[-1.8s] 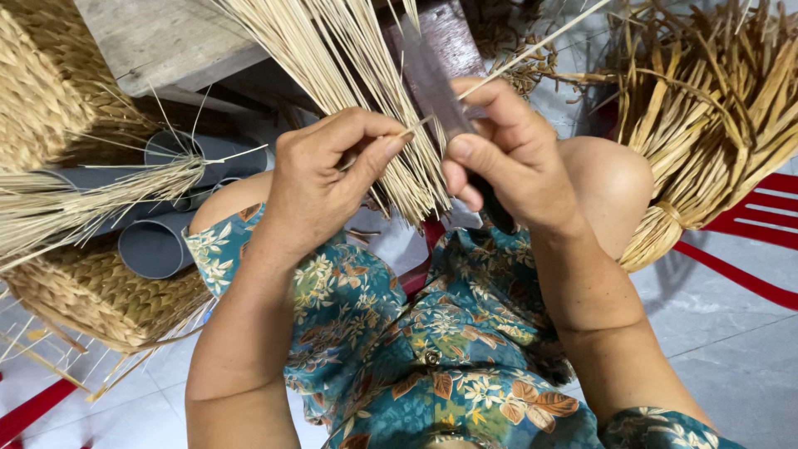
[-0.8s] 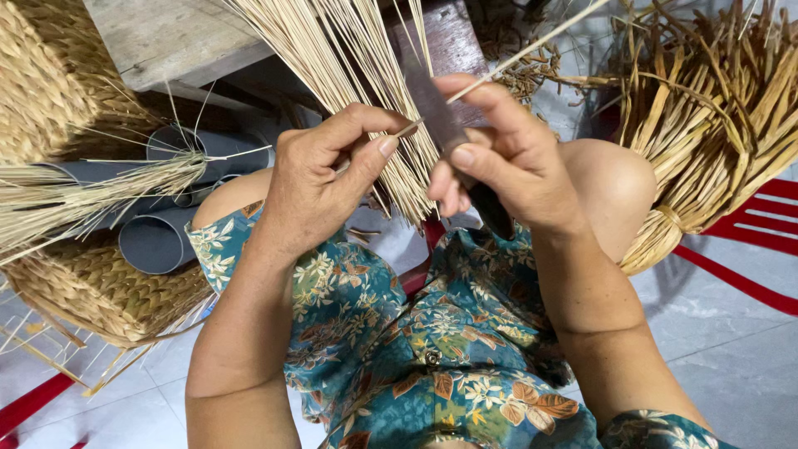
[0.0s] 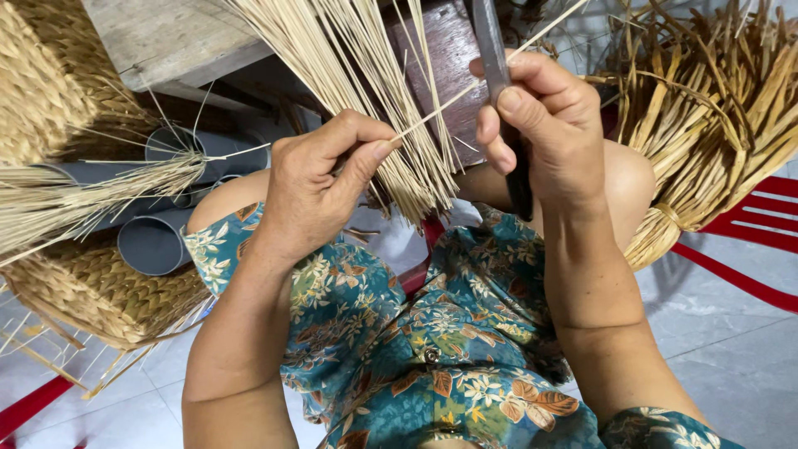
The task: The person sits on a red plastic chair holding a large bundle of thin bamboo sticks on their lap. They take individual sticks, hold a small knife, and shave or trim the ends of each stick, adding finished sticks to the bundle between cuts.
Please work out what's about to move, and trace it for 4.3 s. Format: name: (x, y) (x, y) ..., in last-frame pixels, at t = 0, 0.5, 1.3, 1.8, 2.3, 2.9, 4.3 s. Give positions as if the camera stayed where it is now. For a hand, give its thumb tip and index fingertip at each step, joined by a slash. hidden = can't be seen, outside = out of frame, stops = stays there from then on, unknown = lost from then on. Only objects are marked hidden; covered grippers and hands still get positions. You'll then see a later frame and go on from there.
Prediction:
small black-handled knife: (504, 102) (458, 130) (508, 99) (526, 95) (500, 96) (524, 93) (513, 90)
thin bamboo stick: (443, 107) (453, 102) (456, 97) (453, 94) (443, 96) (449, 93) (435, 108)
left hand: (389, 142)/(390, 137) (405, 135)/(405, 124) (387, 133)/(386, 126) (398, 118)/(402, 108) (403, 125)/(403, 108) (388, 122)/(392, 117) (389, 135)/(395, 143)
right hand: (499, 96)/(480, 75) (460, 123)/(441, 96) (514, 94)/(504, 57) (530, 78)/(509, 66) (507, 88)/(494, 73) (522, 81)/(511, 60) (517, 85)/(504, 65)

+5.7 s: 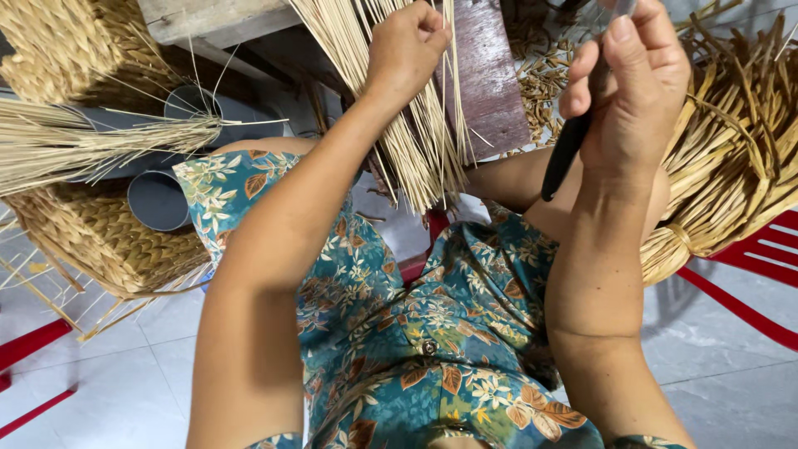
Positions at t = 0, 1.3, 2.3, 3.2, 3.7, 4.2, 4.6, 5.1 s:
small black-handled knife: (601, 72) (550, 83) (466, 99) (496, 63) (444, 64) (444, 67) stops
thin bamboo stick: hidden hidden (441, 137) (462, 82) hidden hidden hidden hidden
large bundle of thin bamboo sticks: (405, 106) (405, 106) (405, 106) (405, 106) (410, 90) (411, 89) (415, 95) (409, 98)
left hand: (448, 30)/(439, 33) outside (428, 4)/(428, 15) (418, 43)/(415, 38) (405, 85)/(419, 50) (418, 76)/(418, 20) (405, 70)/(407, 26) (417, 65)/(415, 8)
right hand: (624, 22)/(613, 29) (557, 40)/(544, 22) (435, 83)/(438, 86) (460, 25)/(465, 32) (415, 47)/(416, 35) (412, 56)/(413, 38) (411, 57)/(405, 46) (403, 55)/(404, 29)

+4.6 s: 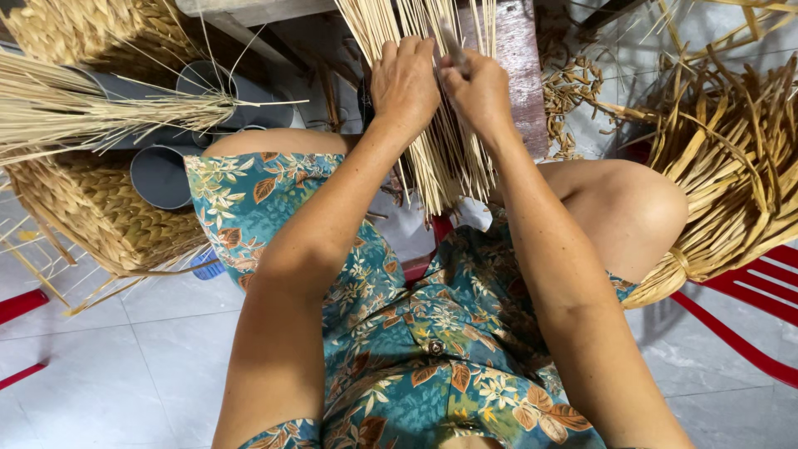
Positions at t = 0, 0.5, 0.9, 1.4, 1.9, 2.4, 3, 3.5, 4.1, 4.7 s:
small black-handled knife: (464, 72) (465, 75) (477, 75) (482, 78) (519, 76) (477, 92) (486, 94) (490, 93) (485, 99) (485, 98)
large bundle of thin bamboo sticks: (443, 97) (439, 100) (442, 91) (438, 100) (447, 93) (426, 90) (429, 91) (427, 91) (435, 92) (428, 93)
left hand: (428, 70)/(434, 26) (441, 67)/(446, 9) (428, 54)/outside (465, 32)/outside (439, 25)/outside outside outside outside outside outside
right hand: (436, 58)/(432, 46) (430, 56)/(433, 29) (445, 43)/(472, 11) (448, 36)/(455, 44) (488, 20)/(494, 18) (419, 64)/(443, 87) (442, 51)/(450, 73) (443, 42)/(451, 63) (437, 49)/(443, 74) (439, 46)/(445, 72)

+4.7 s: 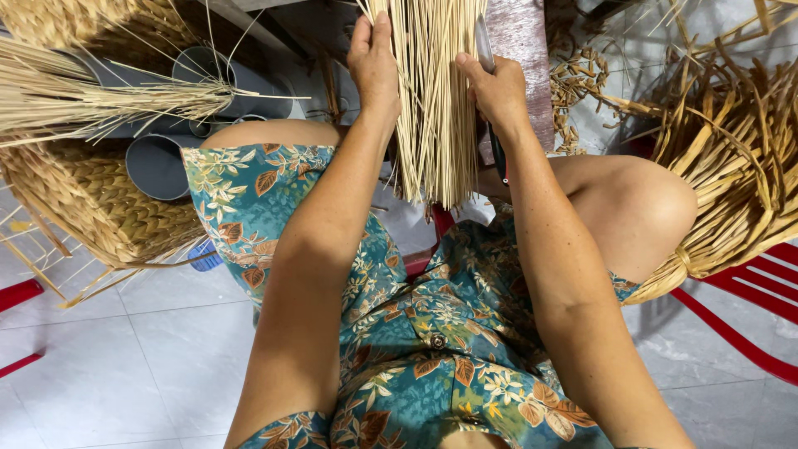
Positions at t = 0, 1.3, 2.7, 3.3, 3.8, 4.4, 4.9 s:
small black-handled knife: (491, 90) (492, 90) (495, 85) (499, 88) (526, 77) (603, 81) (570, 86)
thin bamboo stick: hidden hidden hidden hidden hidden (367, 41) (375, 74)
large bundle of thin bamboo sticks: (434, 85) (433, 85) (454, 79) (457, 80) (459, 66) stops
small bundle of thin bamboo sticks: hidden hidden (403, 79) (388, 85) (405, 84) (386, 40) (386, 40)
left hand: outside outside (414, 2)/(414, 1) outside/(395, 7) outside/(394, 4) outside outside
right hand: (445, 35)/(450, 63) (441, 39)/(450, 63) (456, 37)/(461, 60) (461, 39)/(468, 52) (492, 31)/(497, 24) (569, 49)/(566, 31) (541, 53)/(534, 38)

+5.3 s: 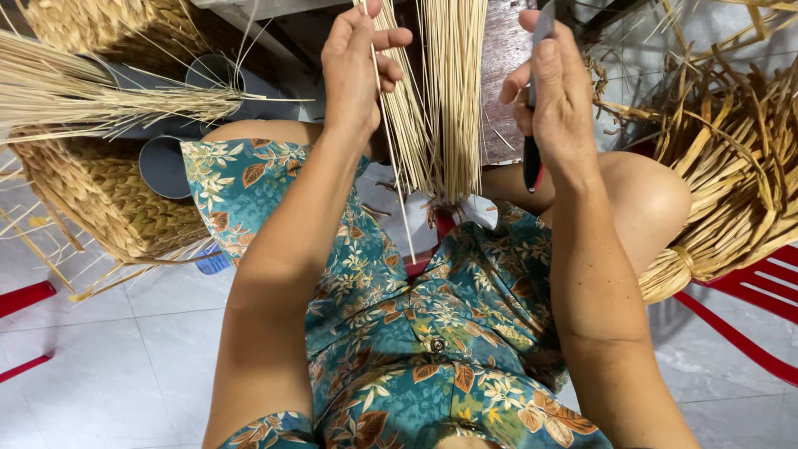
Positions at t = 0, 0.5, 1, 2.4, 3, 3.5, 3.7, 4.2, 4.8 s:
small black-handled knife: (536, 94) (505, 120) (576, 99) (603, 111) (663, 117) (574, 112) (605, 107) (733, 150) (475, 157)
thin bamboo stick: (378, 81) (454, 78) (472, 55) (473, 76) (444, 29) (474, 82) (479, 78) (354, 65) (232, 27)
left hand: (362, 15)/(379, 3) (436, 91)/(446, 96) (363, 83)/(370, 80) (381, 95)/(385, 96) (363, 64)/(368, 69) (404, 102)/(408, 108) (395, 96)/(402, 100) (358, 61)/(365, 69) (368, 24)/(365, 11)
right hand: (548, 48)/(527, 22) (499, 85)/(496, 38) (584, 57)/(577, 26) (616, 70)/(616, 41) (707, 76)/(707, 62) (573, 70)/(566, 45) (616, 61)/(607, 46) outside (459, 140)/(448, 87)

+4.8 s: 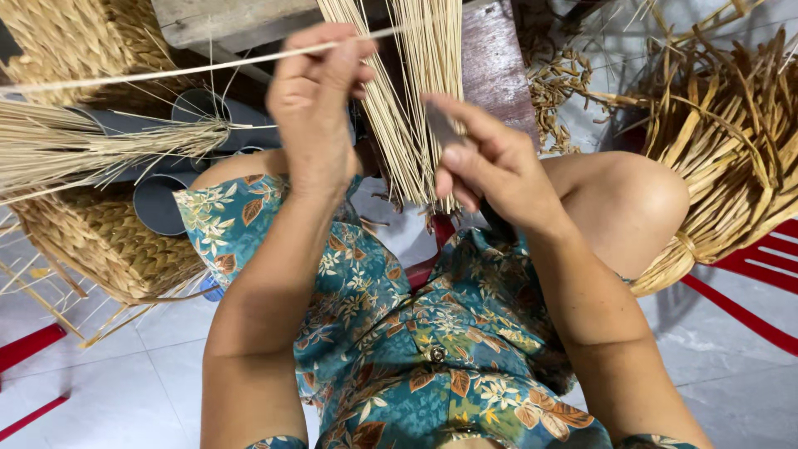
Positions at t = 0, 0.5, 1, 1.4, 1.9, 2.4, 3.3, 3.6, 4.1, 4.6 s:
small black-handled knife: (466, 168) (519, 127) (481, 147) (551, 117) (647, 120) (490, 153) (670, 117) (515, 128) (495, 143) (616, 118)
thin bamboo stick: (212, 67) (351, 103) (431, 100) (443, 92) (464, 88) (484, 101) (404, 82) (442, 95) (455, 106) (437, 97)
left hand: (346, 49)/(342, 36) (435, 115)/(444, 106) (417, 107)/(424, 104) (389, 112)/(396, 113) (356, 116)/(362, 117) (452, 111)/(444, 109) (392, 89)/(390, 88) (436, 109)/(434, 90) (442, 114)/(447, 116) (367, 125)/(374, 126)
right hand: (449, 154)/(432, 101) (516, 91)/(513, 44) (471, 119)/(471, 63) (548, 86)/(554, 33) (697, 57)/(711, 26) (473, 139)/(462, 88) (727, 56)/(742, 15) (504, 100)/(491, 71) (475, 119)/(467, 79) (656, 63)/(661, 39)

